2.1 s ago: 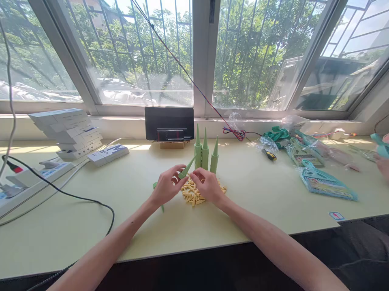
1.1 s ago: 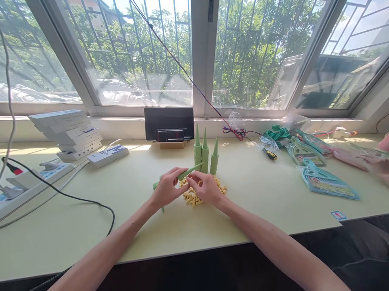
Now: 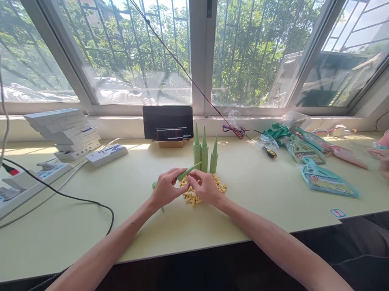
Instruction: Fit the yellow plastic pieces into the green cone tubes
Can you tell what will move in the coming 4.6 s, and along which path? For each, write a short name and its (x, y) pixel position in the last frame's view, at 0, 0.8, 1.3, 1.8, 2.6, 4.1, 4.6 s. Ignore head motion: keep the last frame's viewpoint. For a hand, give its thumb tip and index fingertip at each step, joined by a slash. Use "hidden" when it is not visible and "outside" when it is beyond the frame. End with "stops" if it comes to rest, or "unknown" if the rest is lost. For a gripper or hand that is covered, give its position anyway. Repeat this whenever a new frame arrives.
right hand: (189, 178)/(186, 181) (187, 178)/(187, 181) (193, 173)/(191, 178) (193, 174)/(191, 178) (192, 174)/(195, 181) (191, 173)/(194, 183) (193, 176)/(200, 186)

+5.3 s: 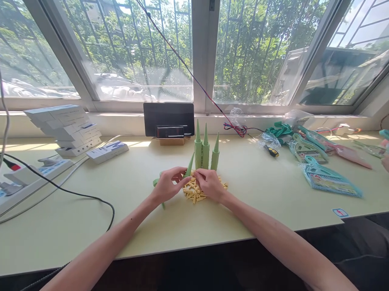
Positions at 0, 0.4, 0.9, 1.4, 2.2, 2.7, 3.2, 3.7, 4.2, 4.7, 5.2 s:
left hand: (191, 178)/(190, 173) (191, 178)/(192, 170) (191, 176)/(194, 168) (192, 178)/(191, 176) (191, 179)/(191, 178) (190, 178)/(194, 169) (190, 178)/(195, 169) (191, 178)/(194, 171) (191, 177)/(192, 180) (189, 175)/(185, 187) (191, 179)/(190, 181)

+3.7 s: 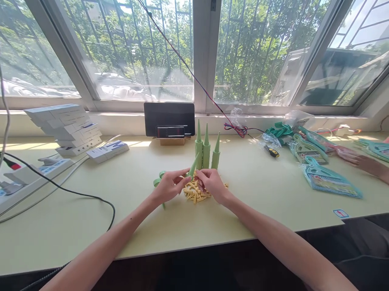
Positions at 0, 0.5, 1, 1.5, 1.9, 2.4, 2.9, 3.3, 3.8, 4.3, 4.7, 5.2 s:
left hand: (191, 178)/(194, 171) (192, 177)/(193, 180) (190, 175)/(186, 187) (192, 179)/(191, 181) (192, 180)/(195, 170) (192, 179)/(196, 170) (193, 180)/(196, 175) (192, 179)/(191, 185) (193, 181)/(194, 176) (193, 181)/(196, 171) stops

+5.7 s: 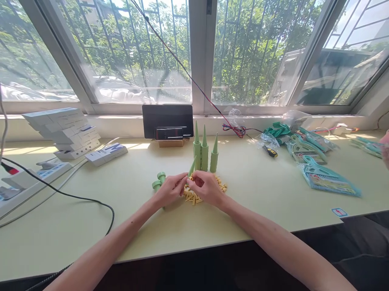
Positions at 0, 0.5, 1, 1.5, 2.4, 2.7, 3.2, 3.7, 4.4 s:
green plastic cone: (191, 169) (191, 170) (191, 169) (188, 167) (174, 175) (174, 178) (173, 188) hidden hidden
left hand: (188, 179)/(190, 186) (189, 179)/(189, 188) (189, 179)/(191, 184) (188, 176)/(189, 171) (176, 175)/(177, 171) (177, 179)/(177, 176) (177, 180)/(178, 180) (185, 180)/(186, 184) (186, 179)/(188, 183)
right hand: (189, 181)/(197, 186) (190, 183)/(199, 187) (190, 181)/(199, 186) (189, 180)/(194, 185) (190, 179)/(189, 180) (191, 178)/(189, 181) (190, 179)/(190, 183) (194, 174)/(193, 178) (192, 180)/(188, 179)

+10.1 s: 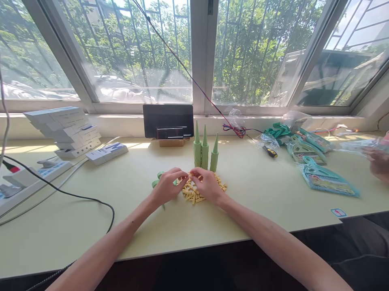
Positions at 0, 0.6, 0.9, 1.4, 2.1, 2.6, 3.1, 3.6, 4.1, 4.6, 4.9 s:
green plastic cone: hidden hidden hidden hidden hidden hidden (174, 187) (174, 187) (174, 185) (176, 177) (176, 171)
small yellow plastic piece: (190, 175) (189, 174) (190, 175) (189, 175) (188, 173) (189, 172) (196, 170) stops
left hand: (187, 178)/(189, 180) (187, 178)/(189, 180) (187, 178)/(189, 180) (189, 177)/(189, 179) (188, 175)/(190, 178) (189, 175)/(190, 178) (180, 166)/(181, 174) (181, 174)/(179, 177) (180, 177)/(180, 176) (179, 178)/(180, 175) (179, 173)/(178, 169)
right hand: (191, 176)/(188, 176) (192, 176)/(189, 176) (192, 176)/(189, 177) (190, 177)/(189, 177) (191, 173)/(188, 176) (191, 173)/(190, 174) (196, 168)/(196, 173) stops

